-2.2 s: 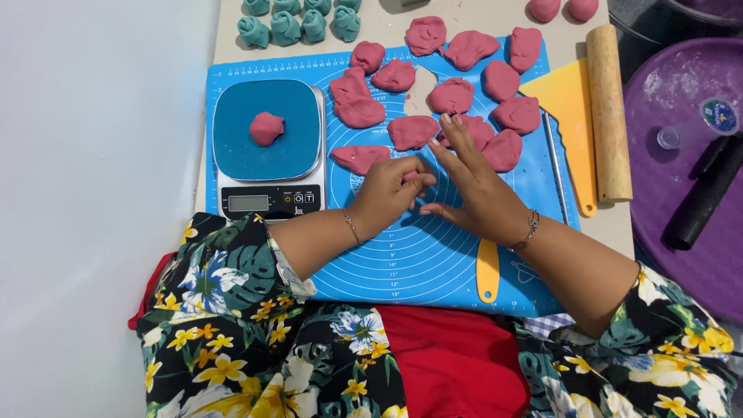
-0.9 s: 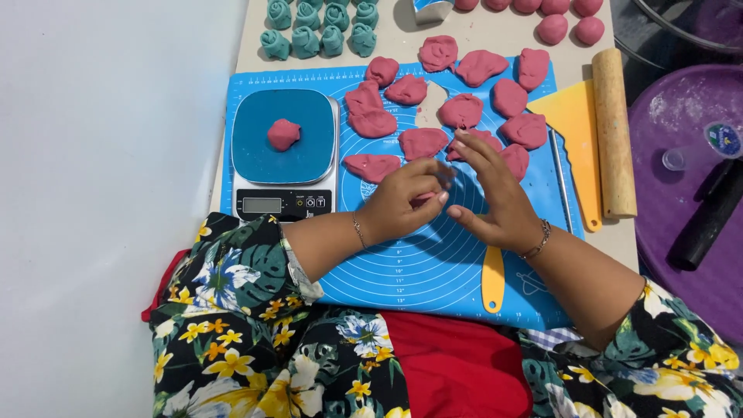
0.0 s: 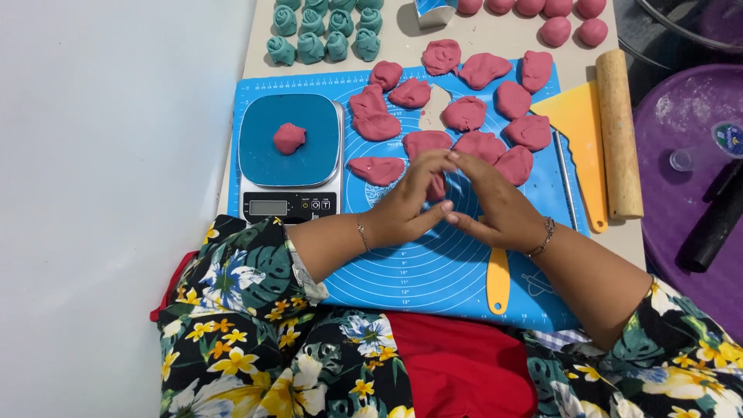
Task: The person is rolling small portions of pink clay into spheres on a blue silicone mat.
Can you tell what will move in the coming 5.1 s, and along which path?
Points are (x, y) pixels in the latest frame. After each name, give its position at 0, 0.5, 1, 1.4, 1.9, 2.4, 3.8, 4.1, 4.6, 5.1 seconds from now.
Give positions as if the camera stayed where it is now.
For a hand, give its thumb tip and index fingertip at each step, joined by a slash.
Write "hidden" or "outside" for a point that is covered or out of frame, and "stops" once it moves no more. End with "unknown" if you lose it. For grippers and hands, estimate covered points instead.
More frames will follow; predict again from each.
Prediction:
pink clay portion: (435, 186) (447, 195) (447, 216) (468, 210) (453, 209) (450, 208) (465, 206) (452, 212) (457, 205) (459, 213)
left hand: (449, 203)/(455, 170) (453, 206)/(454, 184) (458, 226)/(458, 185) (447, 203)/(452, 169) (467, 239)/(451, 192) (463, 226)/(434, 213) (463, 243)/(448, 201) (466, 243)/(455, 194) (458, 219)/(452, 204) (441, 206)/(449, 206)
right hand: (445, 218)/(447, 158) (439, 234)/(440, 161) (430, 228)/(435, 185) (447, 224)/(451, 188) (448, 206)/(457, 204) (432, 241)/(439, 212) (454, 207)/(451, 193) (437, 211)/(444, 189) (439, 220)/(444, 155) (434, 236)/(432, 168)

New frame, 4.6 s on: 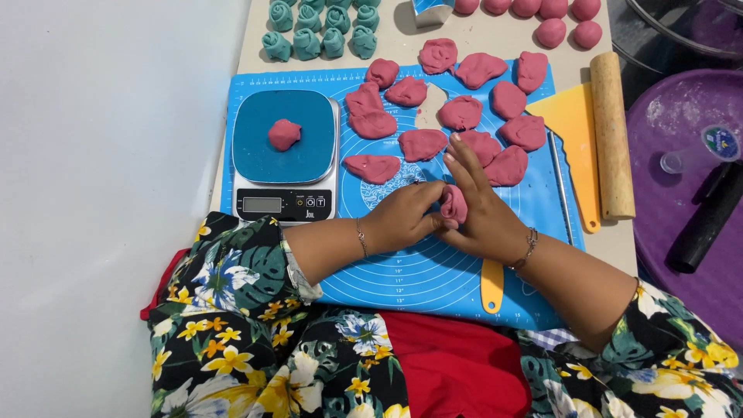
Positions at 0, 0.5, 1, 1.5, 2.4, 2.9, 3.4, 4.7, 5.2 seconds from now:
pink clay portion: (454, 206) (455, 213) (477, 182) (471, 182) (469, 182) (472, 175) (467, 176) (434, 179) (433, 182)
left hand: (454, 220)/(448, 204) (437, 206)/(445, 206) (444, 210)/(444, 178) (447, 205)/(447, 170) (450, 203)/(448, 172) (448, 201)/(447, 174) (455, 200)/(448, 173) (444, 189)/(445, 148) (450, 188)/(416, 217)
right hand: (436, 220)/(442, 155) (430, 236)/(429, 168) (465, 181)/(459, 168) (456, 194)/(456, 167) (471, 176)/(455, 171) (460, 181)/(455, 162) (461, 186)/(454, 158) (487, 180)/(471, 134) (480, 179)/(459, 144)

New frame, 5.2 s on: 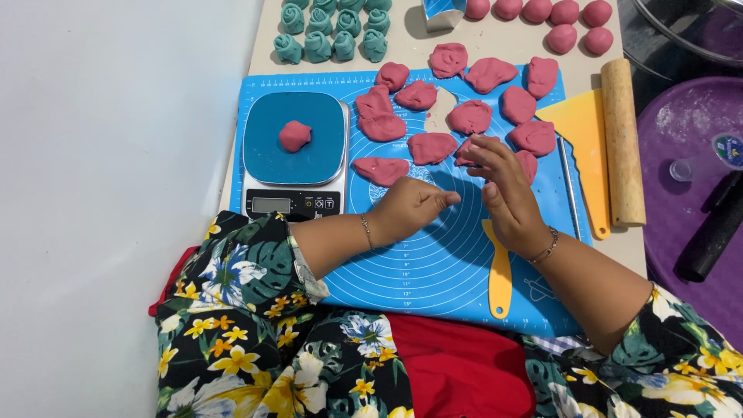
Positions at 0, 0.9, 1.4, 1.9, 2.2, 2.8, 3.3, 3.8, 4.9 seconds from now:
pink clay portion: (442, 185) (441, 190) (436, 212) (434, 217) (446, 213) (438, 220) (454, 191) (453, 193) (456, 184)
left hand: (459, 191)/(424, 220) (454, 181)/(453, 176) (454, 187)/(447, 215) (466, 225)/(437, 230) (466, 225)/(477, 200) (455, 193)/(447, 224) (456, 204)/(464, 177) (462, 194)/(450, 180) (464, 202)/(462, 162)
right hand: (490, 183)/(469, 148) (485, 182)/(462, 152) (480, 184)/(457, 159) (477, 182)/(454, 160) (476, 186)/(455, 162) (479, 183)/(455, 161) (474, 187)/(455, 161) (449, 206)/(449, 167) (450, 199)/(461, 166)

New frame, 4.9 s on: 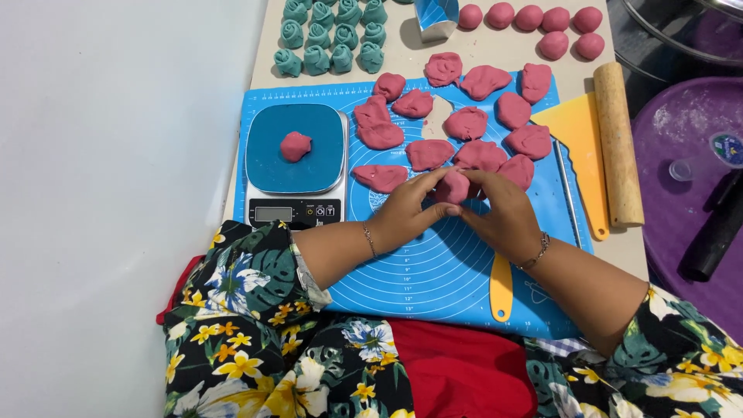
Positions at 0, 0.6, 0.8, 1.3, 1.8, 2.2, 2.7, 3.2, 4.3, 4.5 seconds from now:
pink clay portion: (453, 188) (453, 201) (453, 208) (457, 208) (467, 204) (463, 198) (455, 201) stops
left hand: (461, 206)/(458, 167) (455, 200)/(453, 199) (454, 199)/(455, 205) (447, 204)/(461, 182) (459, 218)/(477, 178) (453, 204)/(468, 182) (452, 201)/(455, 190) (448, 190)/(451, 186) (458, 210)/(433, 219) (460, 211)/(432, 217)
right hand: (448, 204)/(458, 171) (436, 218)/(456, 168) (431, 224)/(461, 182) (446, 215)/(463, 199) (455, 214)/(450, 212) (470, 194)/(450, 189) (435, 233)/(445, 170) (457, 201)/(451, 184) (456, 202)/(453, 181) (462, 196)/(455, 180)

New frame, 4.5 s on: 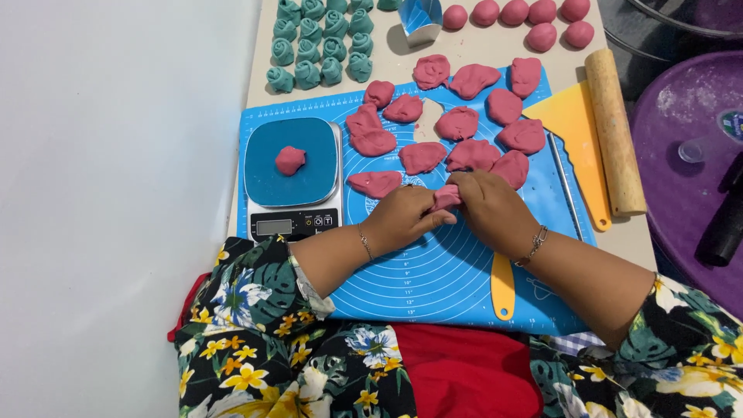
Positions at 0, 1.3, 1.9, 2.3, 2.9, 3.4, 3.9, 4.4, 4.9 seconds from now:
pink clay portion: (447, 197) (446, 195) (449, 192) (446, 198) (445, 198) (425, 177) (433, 176) (433, 181) (437, 188)
left hand: (453, 212)/(428, 220) (442, 189)/(458, 186) (448, 209)/(451, 170) (454, 217)/(449, 174) (459, 217)/(457, 170) (426, 185)/(423, 157) (431, 180)/(434, 158) (432, 183)/(438, 162) (436, 189)/(445, 168)
right hand: (458, 196)/(448, 181) (462, 195)/(451, 177) (459, 189)/(460, 180) (431, 213)/(442, 178) (440, 195)/(436, 189) (463, 180)/(451, 145) (314, 377)/(324, 372) (474, 348)/(416, 386) (575, 401)/(530, 370)

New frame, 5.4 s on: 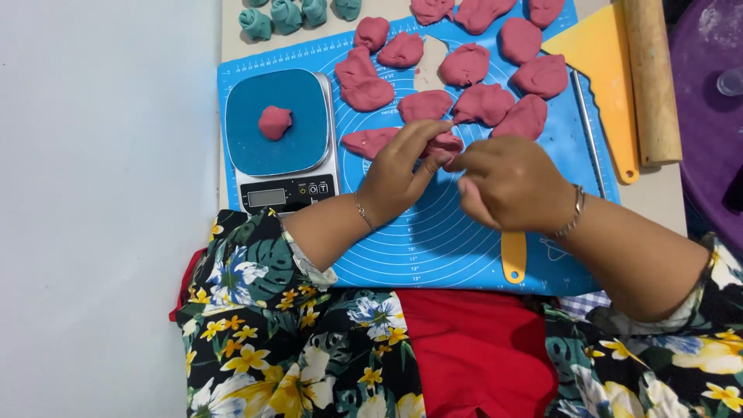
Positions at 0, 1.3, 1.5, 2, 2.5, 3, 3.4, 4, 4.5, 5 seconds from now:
pink clay portion: (443, 147) (452, 179) (449, 175) (459, 166) (459, 187) (447, 181) (453, 182) (462, 141) (467, 145) (466, 147)
left hand: (447, 153)/(452, 123) (453, 172)/(442, 180) (441, 160)/(447, 169) (464, 181)/(469, 133) (460, 189)/(456, 174) (456, 208)/(435, 188) (458, 191)/(448, 187) (457, 184)/(446, 114) (444, 167)/(444, 107) (442, 168)/(439, 107)
right hand: (463, 183)/(483, 193) (438, 192)/(460, 170) (444, 182)/(458, 177) (467, 152)/(472, 176) (457, 197)/(468, 188) (433, 203)/(452, 164) (429, 202)/(448, 171) (463, 142)/(448, 110) (467, 147)/(446, 139) (461, 152)/(442, 136)

